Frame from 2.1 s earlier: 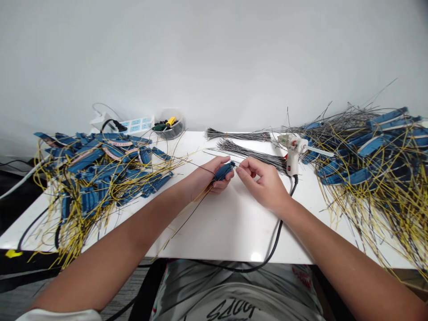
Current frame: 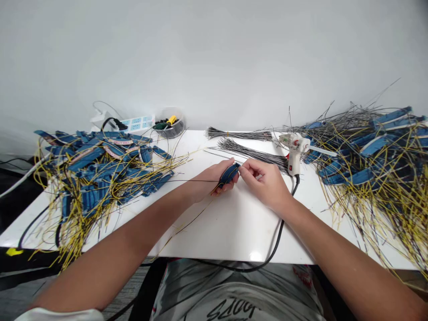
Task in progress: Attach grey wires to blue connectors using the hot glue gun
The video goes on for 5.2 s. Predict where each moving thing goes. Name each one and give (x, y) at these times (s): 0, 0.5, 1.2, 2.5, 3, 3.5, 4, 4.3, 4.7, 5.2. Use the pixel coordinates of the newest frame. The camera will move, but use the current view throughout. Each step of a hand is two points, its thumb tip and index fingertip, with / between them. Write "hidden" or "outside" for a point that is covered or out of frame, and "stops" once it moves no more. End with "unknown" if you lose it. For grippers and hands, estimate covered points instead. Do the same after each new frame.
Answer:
blue connector with yellow wires: (229, 174) (221, 157) (228, 164) (226, 158) stops
thin grey wire: (204, 181) (251, 159) (246, 207) (250, 207) (237, 209) (223, 205) (223, 209) stops
white hot glue gun: (296, 145) (296, 145) (314, 138) (297, 135) (262, 162) (256, 164) stops
left hand: (236, 159)/(235, 182) (230, 151)/(233, 156) (234, 155)/(241, 163) (228, 148)/(237, 158) (228, 149)/(234, 157) (232, 149)/(237, 157) stops
right hand: (242, 170)/(244, 180) (273, 150)/(278, 169) (302, 142)/(297, 150) (287, 148)/(273, 146) (256, 175)/(253, 186) (252, 175)/(251, 188) stops

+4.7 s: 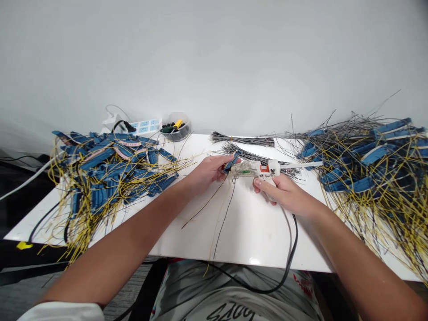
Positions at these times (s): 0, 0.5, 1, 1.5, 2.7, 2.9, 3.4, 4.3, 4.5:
white hot glue gun: (260, 170) (261, 170) (260, 169) (265, 167) (309, 158) (310, 159) (309, 170) (261, 182) (261, 182)
right hand: (254, 182)/(255, 194) (254, 181)/(254, 193) (254, 180)/(253, 189) (258, 178)/(254, 186) (301, 164)/(305, 175) (299, 167)/(307, 176) (297, 178)/(286, 184) (255, 193)/(256, 206) (255, 194)/(257, 208)

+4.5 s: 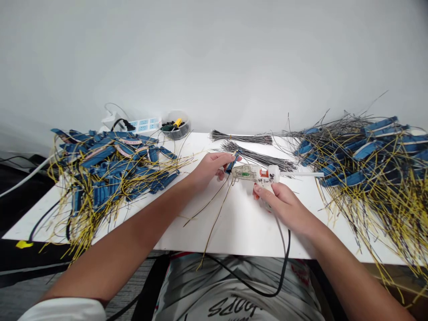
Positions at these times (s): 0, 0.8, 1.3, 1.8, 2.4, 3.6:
blue connector with yellow wires: (231, 164) (232, 164) (231, 164) (232, 162) (233, 159) (239, 192)
thin grey wire: (220, 210) (220, 210) (221, 210) (220, 209) (213, 202) (277, 227)
white hot glue gun: (260, 177) (261, 178) (265, 175) (266, 174) (269, 174) (301, 152)
left hand: (236, 158)/(241, 160) (235, 158)/(240, 160) (234, 157)/(240, 160) (235, 154)/(241, 160) (235, 154)/(241, 157) (245, 189)/(248, 197)
right hand: (255, 188)/(257, 202) (255, 189)/(257, 203) (257, 184)/(252, 192) (258, 183)/(250, 192) (260, 183)/(251, 191) (297, 159)/(304, 170)

